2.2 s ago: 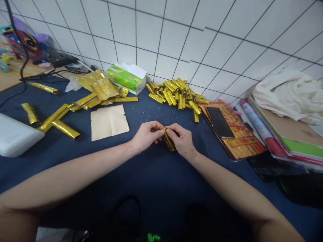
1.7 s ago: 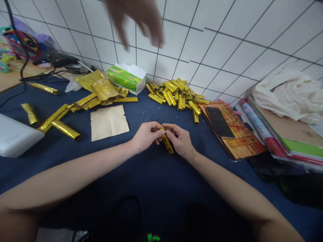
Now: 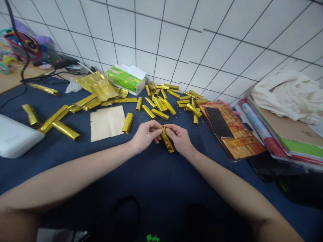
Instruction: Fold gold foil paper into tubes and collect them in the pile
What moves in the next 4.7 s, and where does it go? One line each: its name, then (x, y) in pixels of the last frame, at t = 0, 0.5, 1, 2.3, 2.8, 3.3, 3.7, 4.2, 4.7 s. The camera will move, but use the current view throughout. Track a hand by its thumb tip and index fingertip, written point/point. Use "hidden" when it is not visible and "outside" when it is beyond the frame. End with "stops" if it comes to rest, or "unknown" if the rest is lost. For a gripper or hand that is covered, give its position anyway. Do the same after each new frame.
gold foil tube: (168, 141) (162, 130) (163, 133) (160, 136) (158, 137) (162, 138) (157, 137) stops
bunch of gold foil tubes: (160, 104) (160, 104) (160, 104) (160, 104) (184, 93) (180, 93) (164, 105) (56, 107) (48, 109)
left hand: (164, 131)/(162, 131) (159, 125)/(156, 125) (162, 127)/(159, 127) (177, 109)/(170, 99) (185, 113)/(184, 93) (179, 101)/(178, 98) (169, 100)/(169, 101) (83, 96)/(69, 93) (173, 102)/(169, 90)
right hand: (165, 130)/(161, 128) (160, 135)/(161, 123) (165, 131)/(161, 127) (160, 135)/(155, 134) (159, 136)/(154, 136) stops

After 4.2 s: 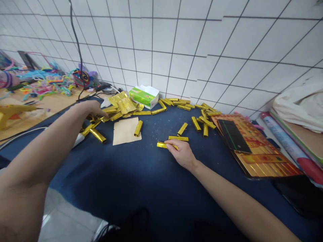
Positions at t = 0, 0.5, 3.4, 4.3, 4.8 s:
left hand: (112, 109)/(103, 107) (183, 115)/(179, 104) unknown

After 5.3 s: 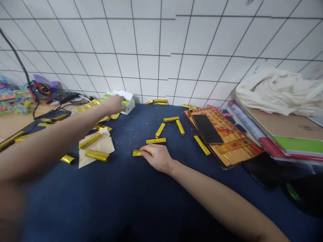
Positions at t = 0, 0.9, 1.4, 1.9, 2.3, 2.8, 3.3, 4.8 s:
pair of gold foil tubes: (161, 102) (161, 102) (161, 102) (161, 102) (166, 101) (165, 104) (172, 107) hidden
gold foil tube: (149, 102) (141, 89) hidden hidden hidden hidden hidden hidden
left hand: (131, 106)/(130, 101) (140, 91)/(139, 90) unknown

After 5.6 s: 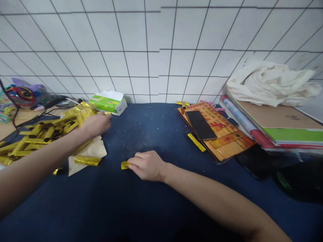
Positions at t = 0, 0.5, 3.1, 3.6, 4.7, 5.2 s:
gold foil tube: (127, 165) (126, 165) (125, 168) (125, 168) (125, 168) (151, 134)
left hand: (110, 123)/(110, 123) (119, 116)/(116, 117) unknown
right hand: (130, 166)/(129, 166) (128, 168)/(129, 167) (128, 168)/(127, 167) (128, 167)/(127, 167) (127, 169)/(127, 167) (153, 133)/(151, 133)

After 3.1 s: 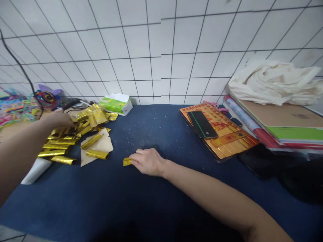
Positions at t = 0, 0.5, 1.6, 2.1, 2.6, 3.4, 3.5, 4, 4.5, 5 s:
gold foil tube: (129, 161) (128, 161) (128, 161) (153, 132) (150, 133) stops
beige paper square: (96, 147) (96, 147) (96, 147) (96, 147) (96, 147) (96, 147) (88, 150) (109, 146) (99, 146) (99, 146)
flat gold foil sheets: (97, 117) (97, 117) (97, 117) (97, 117) (97, 117) (97, 117) (97, 117) (97, 117) (96, 116) (114, 137)
right hand: (131, 162)/(131, 161) (132, 161)/(131, 161) (130, 162)/(130, 161) (155, 130)/(153, 131) (153, 132)/(152, 133) stops

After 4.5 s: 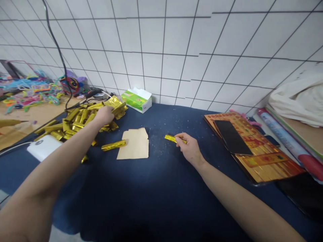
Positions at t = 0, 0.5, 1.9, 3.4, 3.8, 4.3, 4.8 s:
flat gold foil sheets: (116, 110) (136, 135) (133, 140) stops
flat gold foil sheet: (113, 101) (113, 101) hidden (138, 121) stops
left hand: (114, 115)/(115, 114) (133, 121)/(133, 120) unknown
right hand: (176, 138)/(174, 139) (176, 138)/(174, 139) (175, 139)/(173, 140) (182, 133)/(179, 136) (180, 134)/(180, 134) (179, 137)/(179, 134) (177, 137)/(175, 134)

